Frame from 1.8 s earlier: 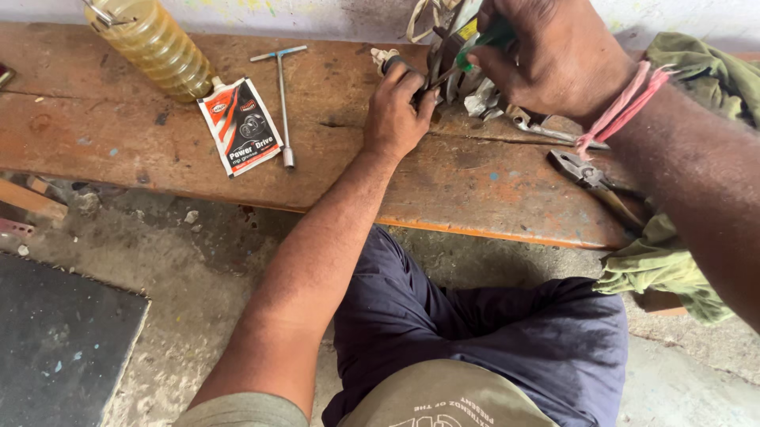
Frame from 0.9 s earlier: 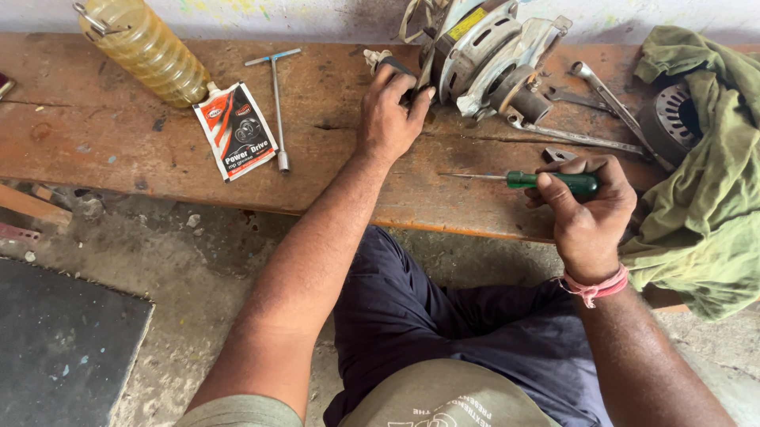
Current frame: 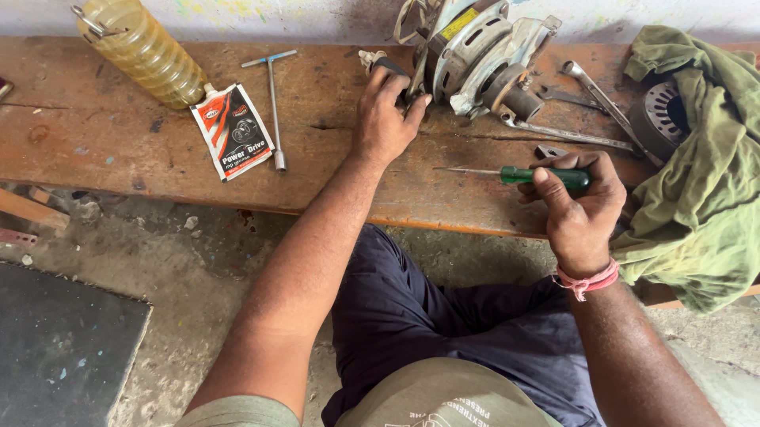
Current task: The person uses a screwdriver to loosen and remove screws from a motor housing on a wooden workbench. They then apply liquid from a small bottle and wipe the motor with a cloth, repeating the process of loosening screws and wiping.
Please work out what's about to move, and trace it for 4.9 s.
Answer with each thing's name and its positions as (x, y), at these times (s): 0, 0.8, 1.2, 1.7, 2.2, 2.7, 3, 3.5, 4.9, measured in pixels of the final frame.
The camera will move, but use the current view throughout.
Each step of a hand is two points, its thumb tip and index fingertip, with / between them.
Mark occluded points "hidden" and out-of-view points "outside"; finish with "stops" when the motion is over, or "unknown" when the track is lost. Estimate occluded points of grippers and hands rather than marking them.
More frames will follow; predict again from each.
green-handled screwdriver: (513, 176) (501, 173) (519, 161) (511, 161) (507, 164) (517, 151) (514, 155) (511, 158) (473, 138)
left hand: (425, 101)/(408, 86) (495, 182)/(472, 171) (434, 119)/(431, 122) (420, 112)/(423, 112) (470, 144)/(471, 144) (416, 116)/(397, 84) (425, 103)/(403, 60) (419, 98)/(406, 70) (415, 93)/(406, 70)
right hand: (539, 171)/(556, 169) (532, 175)/(546, 167) (545, 173)/(564, 166) (526, 184)/(552, 172) (524, 184)/(545, 172) (532, 175)/(539, 161) (529, 178)/(537, 165) (525, 179)/(535, 165) (480, 165)/(479, 140)

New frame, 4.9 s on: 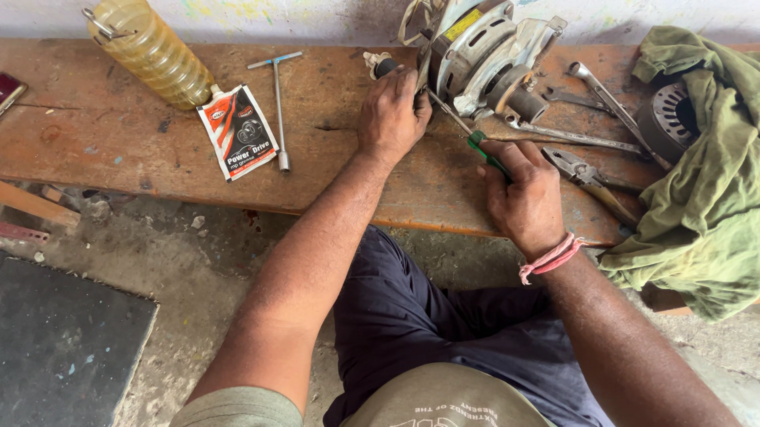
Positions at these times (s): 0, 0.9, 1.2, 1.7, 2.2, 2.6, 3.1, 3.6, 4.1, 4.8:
left hand: (421, 94)/(412, 71) (422, 105)/(413, 85) (419, 97)/(416, 89) (415, 97)/(413, 94) (416, 97)/(413, 95) (415, 93)/(415, 88) (411, 93)/(416, 86) (408, 110)/(406, 68) (411, 110)/(422, 80) (427, 110)/(414, 73)
right hand: (484, 167)/(484, 142) (473, 151)/(491, 150) (472, 153)/(489, 149) (479, 149)/(483, 145) (472, 150)/(484, 143) (478, 151)/(481, 144) (474, 154)/(481, 140) (473, 153)/(484, 140) (474, 154)/(484, 139) (470, 148)/(488, 151)

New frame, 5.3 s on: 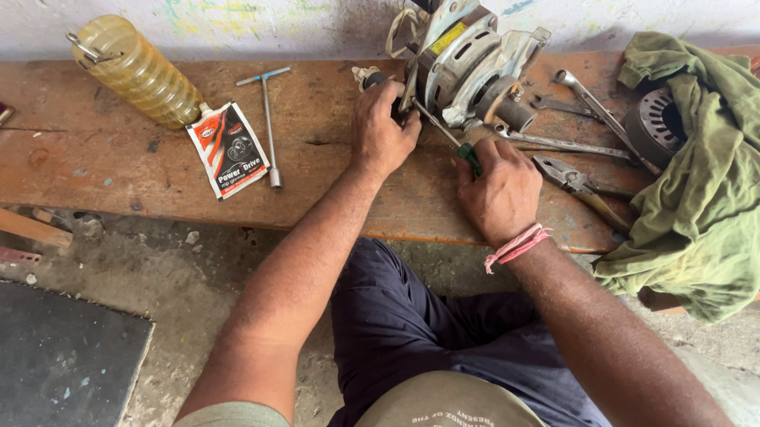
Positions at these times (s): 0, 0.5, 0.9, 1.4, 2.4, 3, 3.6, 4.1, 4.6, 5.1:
left hand: (414, 117)/(403, 95) (417, 94)/(405, 95) (414, 94)/(404, 92) (414, 92)/(406, 92) (407, 91)/(409, 100) (420, 111)/(404, 86) (422, 116)/(407, 99) (423, 98)/(410, 93) stops
right hand: (458, 158)/(479, 160) (456, 156)/(477, 160) (459, 147)/(475, 164) (454, 158)/(478, 158) (455, 153)/(481, 157) (462, 149)/(483, 156) (462, 156)/(481, 168) (469, 143)/(472, 171) (462, 149)/(477, 165) (462, 142)/(475, 166)

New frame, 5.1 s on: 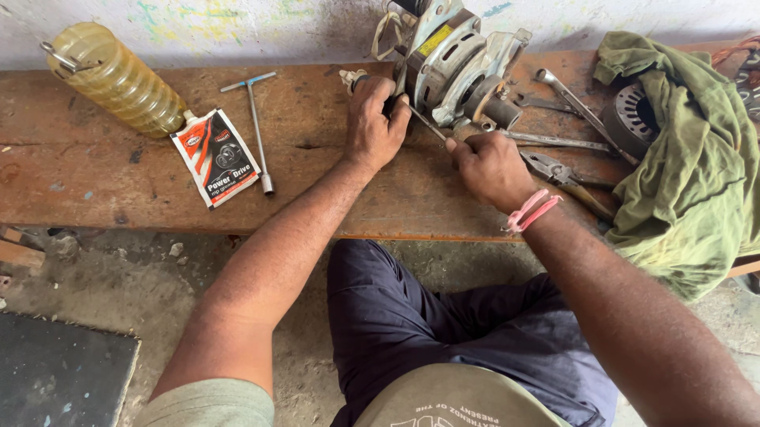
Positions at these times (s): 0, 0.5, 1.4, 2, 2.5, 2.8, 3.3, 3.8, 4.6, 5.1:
green-handled screwdriver: (448, 141) (448, 142) (452, 151) (455, 151) (453, 152) (454, 150) (453, 153) (454, 159) (453, 161) (482, 167)
left hand: (403, 100)/(394, 95) (399, 102)/(392, 94) (401, 104)/(392, 97) (403, 117)/(393, 94) (402, 112)/(391, 99) (407, 105)/(392, 99) (402, 104)/(392, 103) (401, 109)/(390, 110) (398, 111)/(388, 111) (380, 89)/(380, 79)
right hand: (448, 141)/(461, 164) (446, 144)/(463, 163) (448, 164)/(466, 161) (449, 159)/(469, 157) (447, 155)/(471, 164) (442, 153)/(469, 163) (444, 159)/(471, 165) (444, 163)/(470, 173) (442, 164)/(466, 180) (470, 174)/(490, 180)

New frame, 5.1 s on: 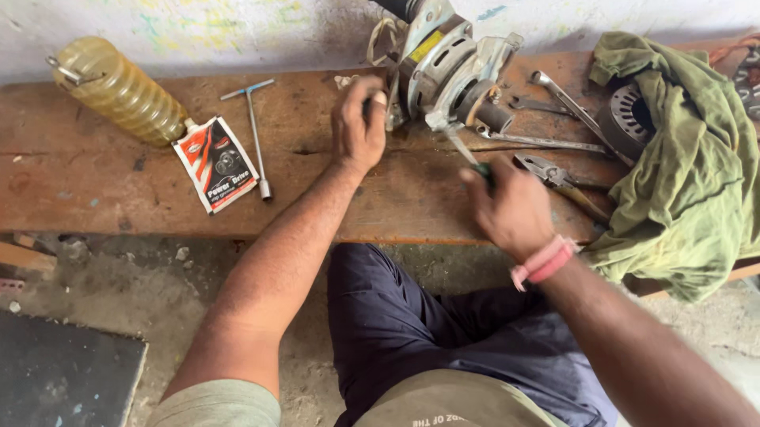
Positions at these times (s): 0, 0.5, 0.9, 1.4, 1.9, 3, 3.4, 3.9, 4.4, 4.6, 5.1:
green-handled screwdriver: (480, 170) (528, 110) (500, 82) (499, 78) (499, 72) (500, 76) (497, 68) (499, 78) (524, 106) (488, 186) (443, 164)
left hand: (378, 94)/(378, 83) (434, 66)/(395, 29) (458, 50)/outside (447, 64)/(413, 2) outside/(431, 23) outside/(435, 16) outside/(426, 24) (450, 0)/(426, 26) outside (394, 132)/(374, 77) (398, 129)/(384, 85)
right hand: (468, 177)/(488, 182) (528, 125)/(543, 96) (500, 98)/(507, 74) (504, 78)/(516, 79) (491, 77)/(524, 99) (483, 80)/(517, 105) (486, 70)/(523, 85) (484, 85)/(525, 105) (513, 114)/(528, 124) (487, 198)/(494, 183) (441, 174)/(449, 161)

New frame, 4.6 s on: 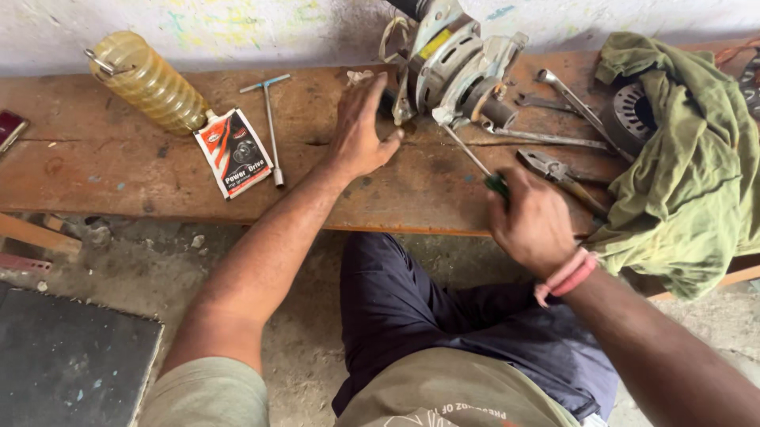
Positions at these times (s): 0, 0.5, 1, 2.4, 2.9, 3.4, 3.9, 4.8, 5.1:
green-handled screwdriver: (494, 181) (451, 159) (452, 158) (458, 158) (450, 147) (459, 156) (458, 155) (470, 174) (469, 175)
left hand: (404, 128)/(386, 74) (409, 126)/(396, 82) (410, 128)/(398, 88) (421, 132)/(405, 89) (423, 123)/(406, 75) (422, 126)/(406, 83) (420, 130)/(402, 84) (479, 48)/(466, 42) (475, 46)/(458, 42)
right hand: (492, 193)/(500, 178) (448, 169)/(457, 157) (452, 170)/(458, 159) (454, 162)/(477, 172) (453, 144)/(478, 157) (450, 164)/(477, 163) (453, 164)/(472, 165) (458, 181)/(483, 177) (455, 183)/(482, 178)

